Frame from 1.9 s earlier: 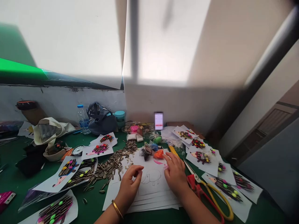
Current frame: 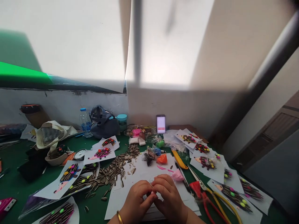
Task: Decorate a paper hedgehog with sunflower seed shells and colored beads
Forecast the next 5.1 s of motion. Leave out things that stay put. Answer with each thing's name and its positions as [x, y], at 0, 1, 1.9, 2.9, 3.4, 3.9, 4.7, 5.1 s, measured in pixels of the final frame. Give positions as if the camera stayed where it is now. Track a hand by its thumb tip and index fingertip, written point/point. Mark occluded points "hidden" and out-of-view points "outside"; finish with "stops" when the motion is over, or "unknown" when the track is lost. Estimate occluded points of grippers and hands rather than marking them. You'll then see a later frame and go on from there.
small piece of pink clay: hidden [152, 188] [152, 188] [141, 174] [145, 176] [150, 186] stops
left hand: [157, 194]/[156, 196] [156, 193]/[156, 197] [155, 189]/[155, 190] [142, 171]/[144, 171] [144, 174]/[145, 172] [151, 190]/[149, 176] [149, 186]/[149, 196] [149, 187]/[148, 191]
right hand: [154, 193]/[152, 191] [156, 194]/[153, 191] [156, 191]/[153, 187] [167, 178]/[163, 171] [162, 183]/[158, 175] [149, 192]/[148, 184] [152, 189]/[150, 190] [153, 191]/[150, 189]

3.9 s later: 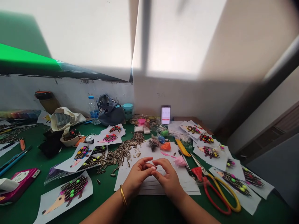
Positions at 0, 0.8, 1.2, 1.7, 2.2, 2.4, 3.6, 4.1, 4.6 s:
left hand: [155, 169]/[153, 159] [153, 167]/[153, 175] [153, 167]/[151, 171] [153, 168]/[153, 171] [154, 169]/[155, 169] [153, 168]/[153, 169] [157, 166]/[155, 159] [157, 167]/[156, 166] [155, 167]/[155, 167]
right hand: [153, 171]/[152, 165] [156, 169]/[154, 170] [156, 170]/[154, 169] [157, 168]/[156, 168] [157, 169]/[154, 170] [157, 170]/[155, 168] [158, 165]/[158, 165] [160, 164]/[157, 164] [157, 168]/[156, 167]

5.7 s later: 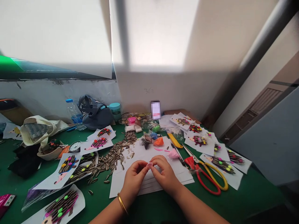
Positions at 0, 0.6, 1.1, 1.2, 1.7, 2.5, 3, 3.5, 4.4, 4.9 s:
small piece of pink clay: [150, 165] [150, 164] [150, 166] [150, 165] [151, 165] [150, 165] [150, 167] [148, 167] [149, 167] [161, 155]
left hand: [150, 166]/[148, 164] [150, 166]/[149, 169] [150, 167]/[150, 169] [149, 166]/[151, 167] [151, 168]/[150, 169] [150, 166]/[147, 163] [149, 166]/[148, 169] [149, 167]/[148, 170] [150, 168]/[148, 165] [160, 192]/[161, 178]
right hand: [152, 166]/[150, 167] [152, 167]/[150, 168] [152, 167]/[151, 168] [153, 166]/[152, 168] [154, 166]/[152, 168] [154, 164]/[151, 164] [151, 170]/[149, 169] [149, 172]/[148, 172] [150, 168]/[150, 168] [162, 152]/[161, 154]

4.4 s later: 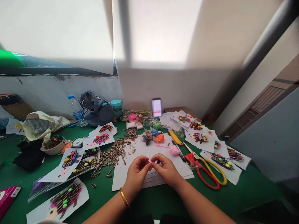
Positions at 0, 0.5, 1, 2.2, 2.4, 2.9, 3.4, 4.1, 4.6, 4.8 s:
small piece of pink clay: [150, 162] [162, 151] [151, 159] stops
left hand: [152, 163]/[149, 160] [161, 186]/[162, 172] [161, 194]/[160, 178] [157, 160]/[155, 160] [154, 159]/[154, 162] [154, 162]/[153, 165] [156, 165]/[155, 167] [155, 164]/[154, 165] stops
right hand: [152, 163]/[151, 163] [163, 148]/[162, 150] [154, 157]/[152, 158] [155, 157]/[155, 159] [155, 158]/[153, 156] [155, 160]/[149, 161] [155, 161]/[148, 164] [158, 158]/[149, 164] [158, 158]/[149, 162] [159, 156]/[149, 160]

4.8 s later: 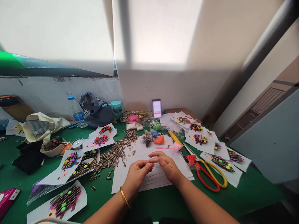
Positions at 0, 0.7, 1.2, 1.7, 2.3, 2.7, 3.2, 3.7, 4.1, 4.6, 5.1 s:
small piece of pink clay: [151, 162] [152, 165] [151, 163] [152, 163] [152, 165] [152, 164] [157, 156] [150, 165] [151, 163] stops
left hand: [154, 165]/[153, 167] [156, 168]/[155, 172] [151, 162]/[149, 163] [152, 163]/[152, 166] [153, 165]/[152, 166] [152, 163]/[148, 160] [149, 171]/[149, 169] [152, 185]/[152, 180] [151, 180]/[151, 165] [154, 182]/[154, 164] [156, 183]/[156, 166]
right hand: [159, 159]/[149, 162] [157, 161]/[148, 167] [153, 163]/[152, 163] [152, 166]/[151, 158] [151, 170]/[148, 161] [151, 165]/[150, 161] [157, 155]/[158, 155] [152, 162]/[149, 162] [155, 160]/[152, 159] [157, 161]/[155, 162] [154, 160]/[153, 161]

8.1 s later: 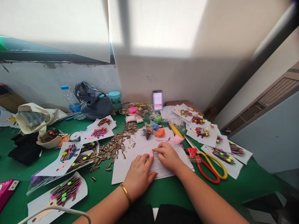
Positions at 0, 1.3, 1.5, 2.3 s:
right hand: [160, 153]/[152, 150] [159, 154]/[150, 151] [161, 154]/[152, 152] [162, 161]/[152, 156]

